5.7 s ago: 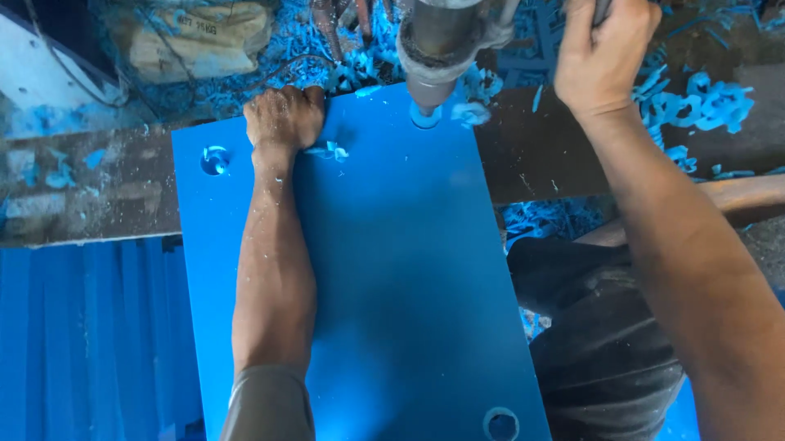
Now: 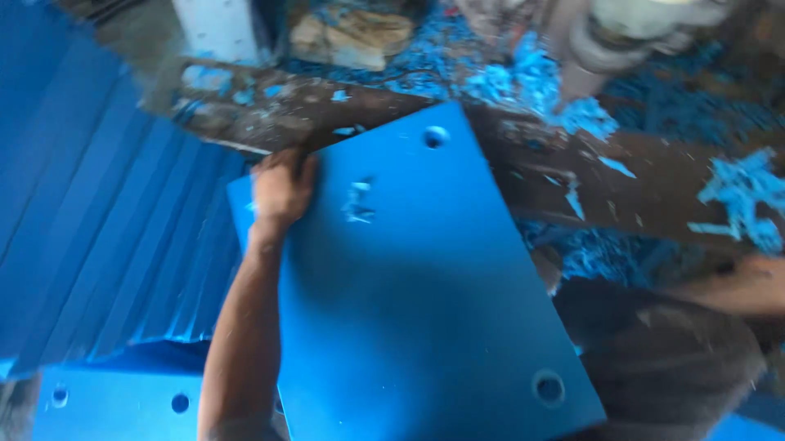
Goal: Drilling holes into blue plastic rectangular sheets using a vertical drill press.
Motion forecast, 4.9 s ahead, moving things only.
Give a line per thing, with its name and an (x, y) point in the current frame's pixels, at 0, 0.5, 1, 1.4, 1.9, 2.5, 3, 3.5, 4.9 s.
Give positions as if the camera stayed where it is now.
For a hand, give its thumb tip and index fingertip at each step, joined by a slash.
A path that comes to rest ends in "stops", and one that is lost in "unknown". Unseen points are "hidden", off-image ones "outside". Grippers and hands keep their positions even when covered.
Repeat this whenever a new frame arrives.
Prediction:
blue plastic sheet with corner holes: (415, 309) (397, 299) (426, 307) (453, 314) (456, 334) (377, 433) outside outside hidden
left hand: (311, 157)/(302, 153) (252, 198)/(242, 214) (265, 212)/(257, 216) (280, 258)/(275, 279) (284, 334)/(273, 334) outside outside outside outside

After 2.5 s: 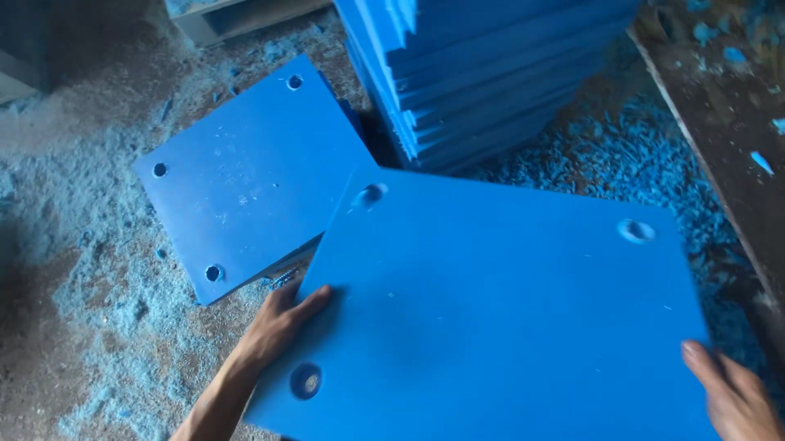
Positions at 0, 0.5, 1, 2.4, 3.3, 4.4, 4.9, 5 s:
blue plastic sheet with corner holes: (491, 337) (342, 311) (259, 220) hidden hidden hidden hidden hidden
left hand: (323, 291)/(326, 291) (175, 365)/(172, 380) (150, 265)/(162, 283) outside outside outside outside outside
right hand: (699, 355)/(696, 361) (457, 220)/(458, 233) (375, 151)/(383, 140) outside (534, 426)/(542, 418) unknown

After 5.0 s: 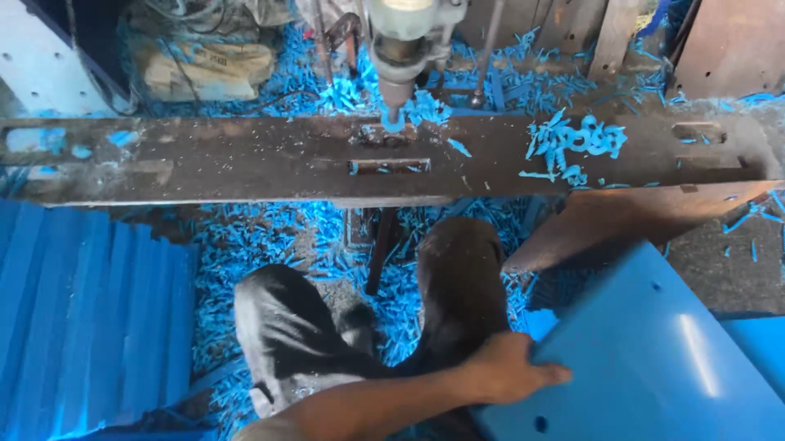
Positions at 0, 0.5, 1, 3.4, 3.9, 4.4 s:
blue plastic sheet with corner holes: (644, 380) (463, 300) (344, 276) (325, 182) (326, 182) (334, 168)
metal drill press feed handle: (488, 51) (488, 51) (488, 51) hidden hidden outside
left hand: (564, 374)/(534, 362) (297, 357)/(289, 331) (197, 350)/(159, 333) (424, 281)/(435, 251) (429, 278)/(439, 250) (429, 284)/(437, 237)

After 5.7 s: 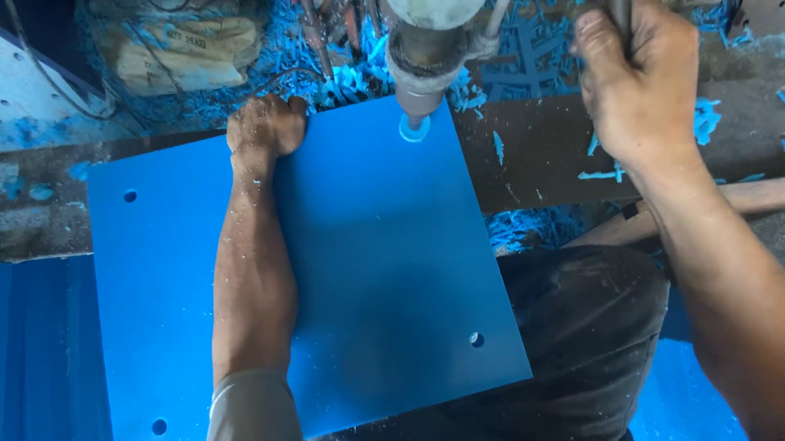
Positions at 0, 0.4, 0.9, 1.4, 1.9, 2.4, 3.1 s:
metal drill press feed handle: (622, 22) (616, 13) (610, 14) (602, 18) (598, 27) (600, 24) (592, 22)
right hand: (588, 10)/(581, 36) (590, 11)/(583, 44) (584, 11)/(578, 39) (585, 12)/(576, 35) (581, 18)/(576, 35) (581, 3)/(587, 27) (568, 4)/(575, 40)

